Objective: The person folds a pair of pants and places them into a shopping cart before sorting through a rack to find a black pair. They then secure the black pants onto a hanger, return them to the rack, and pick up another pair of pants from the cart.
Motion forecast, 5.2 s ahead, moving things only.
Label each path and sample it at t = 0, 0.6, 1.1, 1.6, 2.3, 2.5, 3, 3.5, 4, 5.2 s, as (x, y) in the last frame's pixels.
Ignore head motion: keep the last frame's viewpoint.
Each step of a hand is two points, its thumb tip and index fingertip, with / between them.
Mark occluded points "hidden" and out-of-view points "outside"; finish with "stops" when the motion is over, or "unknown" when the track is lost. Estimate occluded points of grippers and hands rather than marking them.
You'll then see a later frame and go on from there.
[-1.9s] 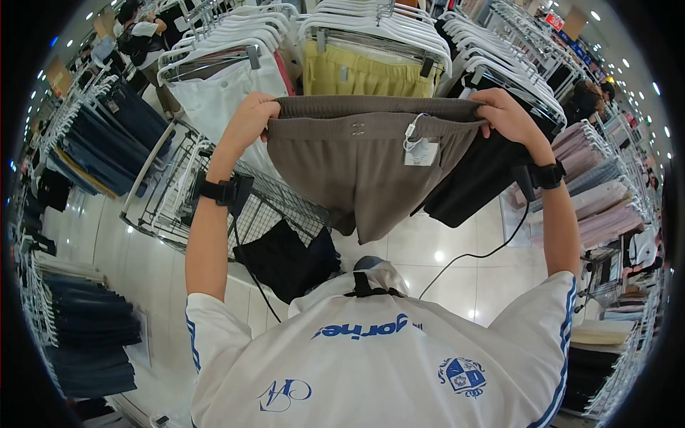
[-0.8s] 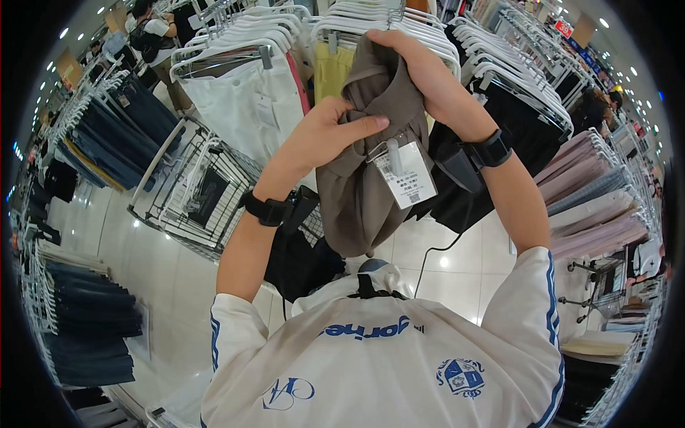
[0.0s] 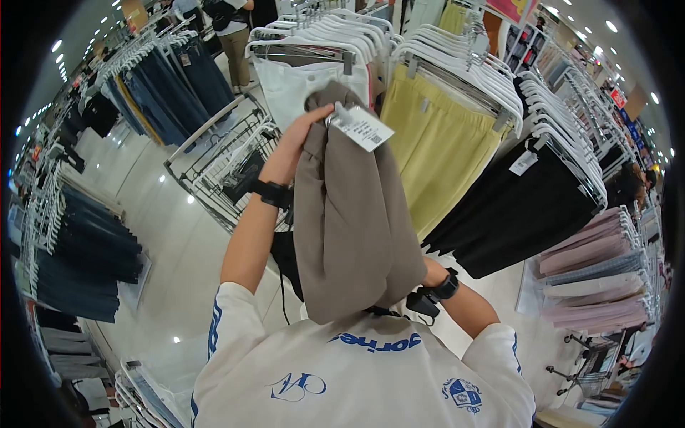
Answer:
taupe pants: (351, 214) (385, 189) (360, 235) (312, 234) (309, 229) (316, 224) stops
yellow pants on hanger: (439, 144) (439, 144) (439, 144) (439, 144) (439, 144) (439, 144) (468, 119) (459, 128) (458, 133) (460, 133)
cream pants on hanger: hidden hidden hidden hidden hidden hidden (472, 111) (485, 133) (479, 138) (460, 145)
left hand: (331, 108)/(343, 113) (340, 236)/(351, 235) (307, 270)/(318, 264) (277, 218)/(289, 213) (302, 240)/(309, 236) (318, 218)/(326, 214) (450, 180)/(443, 162) (451, 180)/(450, 174) stops

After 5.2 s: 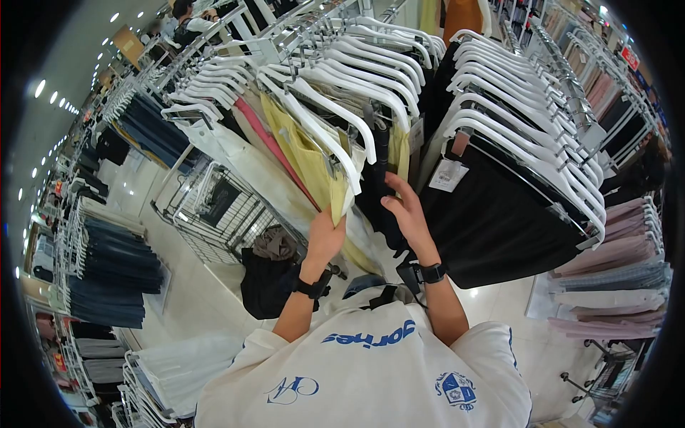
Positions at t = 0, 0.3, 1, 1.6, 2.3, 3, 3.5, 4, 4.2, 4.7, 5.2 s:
yellow pants on hanger: (312, 166) (317, 165) (309, 165) (311, 165) (309, 165) (305, 153) (306, 158) stops
dark navy pants on hanger: (377, 187) (375, 180) (357, 205) hidden hidden hidden hidden hidden hidden hidden hidden
yellow pants on hanger: (399, 152) (399, 152) (383, 180) (359, 183) (361, 202) (358, 164) (355, 167) (360, 169) (360, 168) hidden hidden
cream pants on hanger: hidden hidden hidden (383, 159) (381, 176) (361, 192) (358, 194) hidden hidden hidden hidden
black tagged pants on hanger: hidden hidden hidden hidden (388, 150) (388, 150) (376, 167) (371, 194) (369, 205) (370, 207) (360, 210)
beige pants on hanger: hidden hidden hidden hidden hidden (402, 143) (402, 143) (402, 143) (402, 143) (402, 143) (387, 159)
left hand: (342, 215)/(341, 207) (352, 213)/(351, 204) (337, 203)/(333, 199) (348, 208)/(342, 201) (339, 211)/(336, 210) (336, 196)/(331, 188) (334, 198)/(328, 190) (339, 199)/(334, 192) (345, 199)/(339, 189) (344, 197)/(340, 187) (335, 201)/(330, 192)
right hand: (383, 200)/(386, 174) (366, 211)/(364, 185) (394, 192)/(402, 163) (347, 217)/(343, 190) (386, 191)/(385, 170) (347, 212)/(341, 185) (392, 174)/(399, 142) (366, 176)/(369, 159) (355, 181)/(352, 178) (379, 174)/(374, 173) (382, 173)/(382, 165)

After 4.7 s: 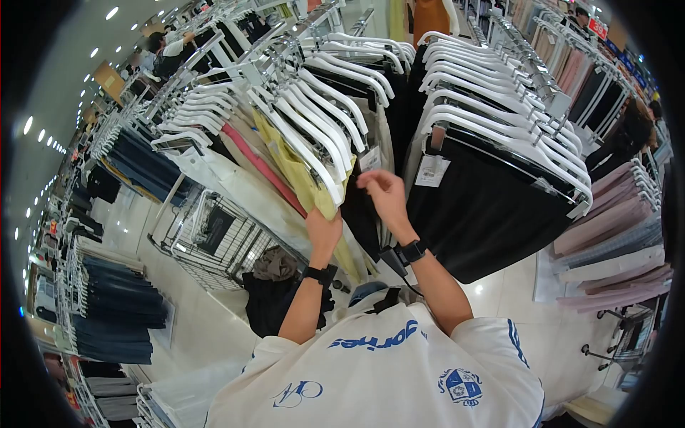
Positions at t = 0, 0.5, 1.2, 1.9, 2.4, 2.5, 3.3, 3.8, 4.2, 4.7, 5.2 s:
beige pants on hanger: (382, 144) (372, 162) (356, 189) (350, 206) hidden hidden hidden hidden hidden hidden hidden
black pants on hanger: hidden (384, 139) (384, 139) (369, 168) (365, 193) (364, 197) (373, 185) (381, 174) (382, 178) (371, 189) hidden
left hand: (336, 206)/(331, 198) (328, 211)/(322, 204) (337, 204)/(332, 192) (323, 206)/(316, 199) (334, 205)/(326, 198) (339, 204)/(330, 195) (340, 203)/(331, 199) (347, 203)/(338, 202) (350, 202)/(342, 200) (342, 204)/(335, 202) (342, 203)/(336, 198)
right hand: (367, 179)/(361, 178) (369, 179)/(368, 171) (342, 203)/(338, 198) (379, 165)/(372, 158) (352, 181)/(346, 178) (347, 182)/(341, 179) (387, 133)/(395, 119) (392, 123)/(394, 121) (378, 143)/(387, 130) (355, 159)/(358, 159) (351, 168)/(353, 158)

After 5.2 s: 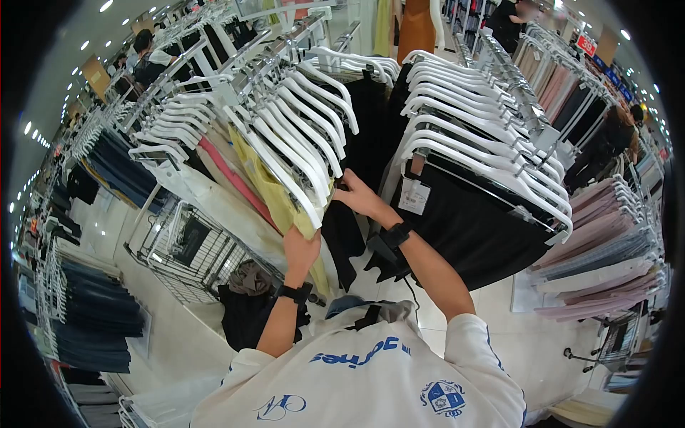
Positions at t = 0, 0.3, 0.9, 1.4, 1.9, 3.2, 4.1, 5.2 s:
dark navy pants on hanger: hidden hidden hidden hidden hidden hidden (319, 243) (331, 258)
yellow pants on hanger: hidden hidden hidden hidden hidden (333, 225) (336, 216) (333, 210)
black tagged pants on hanger: (340, 225) (335, 231) (326, 227) (330, 245) (349, 234) hidden hidden hidden
beige pants on hanger: hidden hidden (353, 198) (343, 233) (336, 225) hidden hidden hidden
left hand: (317, 224)/(311, 219) (315, 228)/(309, 218) (310, 229)/(305, 219) (313, 229)/(309, 219) (311, 232)/(308, 227) (314, 231)/(310, 227) (306, 236)/(304, 228) (311, 244)/(314, 230)
right hand: (328, 190)/(330, 179) (320, 196)/(315, 184) (366, 170)/(366, 166) (319, 216)/(320, 188) (339, 195)/(335, 189) (342, 189)/(343, 184) (329, 200)/(327, 183) (312, 239)/(321, 191)

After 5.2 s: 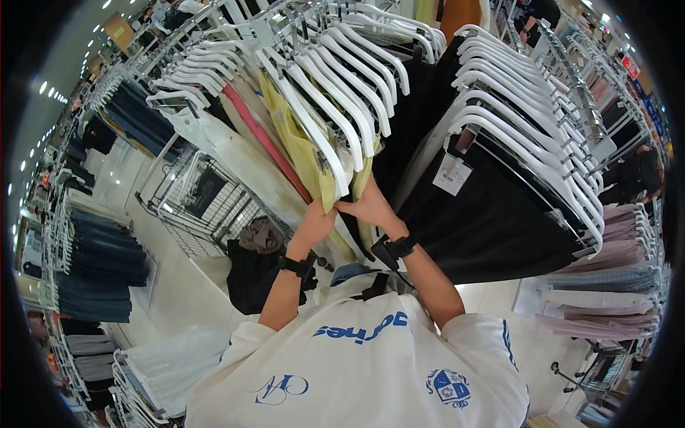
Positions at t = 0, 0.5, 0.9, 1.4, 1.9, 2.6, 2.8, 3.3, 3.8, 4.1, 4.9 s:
black pants with metal clasp: (253, 280) (253, 280) (253, 280) (253, 280) (253, 280) (253, 280) (253, 280) (253, 280) (253, 280) (253, 280) (234, 269)
yellow pants on hanger: (303, 155) (304, 156) (304, 154) (303, 154) (303, 156) (300, 156) (301, 158) (303, 176) (312, 165) (325, 174) (320, 181)
cream pants on hanger: (345, 160) (345, 162) (347, 164) (348, 170) (346, 163) (346, 163) (355, 170) (351, 165) (335, 178) stops
dark navy pants on hanger: (353, 227) (350, 235) (354, 235) (363, 237) (355, 205) (363, 194) (370, 227) (379, 230) hidden hidden hidden
yellow pants on hanger: (365, 177) (361, 177) (366, 175) (365, 179) (363, 179) (374, 165) (374, 165) (374, 165) (374, 165) hidden hidden
left hand: (333, 208)/(338, 194) (334, 212)/(343, 201) (334, 212)/(343, 199) (329, 213)/(335, 205) (340, 209)/(335, 211) (331, 214)/(329, 220) (335, 219)/(336, 217) (310, 223)/(311, 222) (341, 222)/(345, 214) (363, 225)/(360, 217) (248, 278)/(243, 276)
right hand: (336, 204)/(353, 154) (334, 217)/(341, 161) (339, 217)/(348, 165) (348, 220)/(349, 173) (343, 212)/(345, 174) (346, 209)/(355, 174) (344, 201)/(355, 170) (368, 179)/(370, 164) (361, 227)/(368, 210) (385, 392)/(358, 368) (112, 248)/(106, 240)

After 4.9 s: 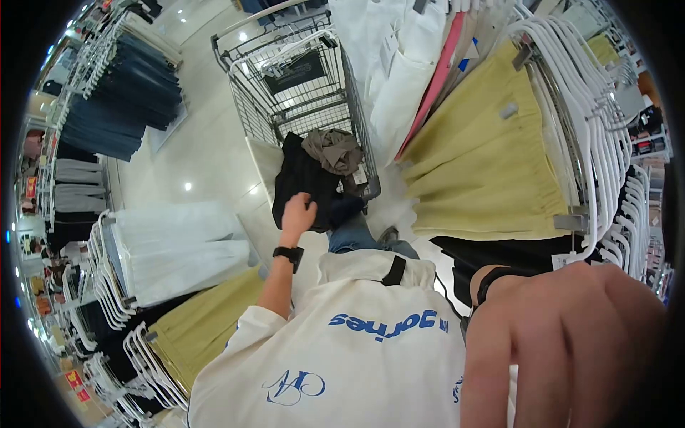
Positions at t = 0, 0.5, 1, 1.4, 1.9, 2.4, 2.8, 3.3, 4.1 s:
black pants with metal clasp: (303, 184) (307, 186) (272, 153) (251, 166) (258, 165) (264, 164) (260, 162) (267, 191) (281, 196)
left hand: (314, 203)/(307, 196) (300, 198)/(294, 198) (264, 174)/(278, 157) (280, 266)/(288, 266) (288, 210)/(316, 204) (254, 146)/(272, 132) (255, 165)/(268, 146) (271, 186)/(277, 163) (302, 210)/(309, 176)
right hand: (547, 408)/(563, 404) (313, 175)/(314, 140) (332, 158)/(332, 166) (288, 132)/(275, 131) (258, 147)/(248, 101) (274, 253)/(255, 245) (313, 204)/(327, 173) (303, 214)/(317, 191) (331, 208)/(368, 186)

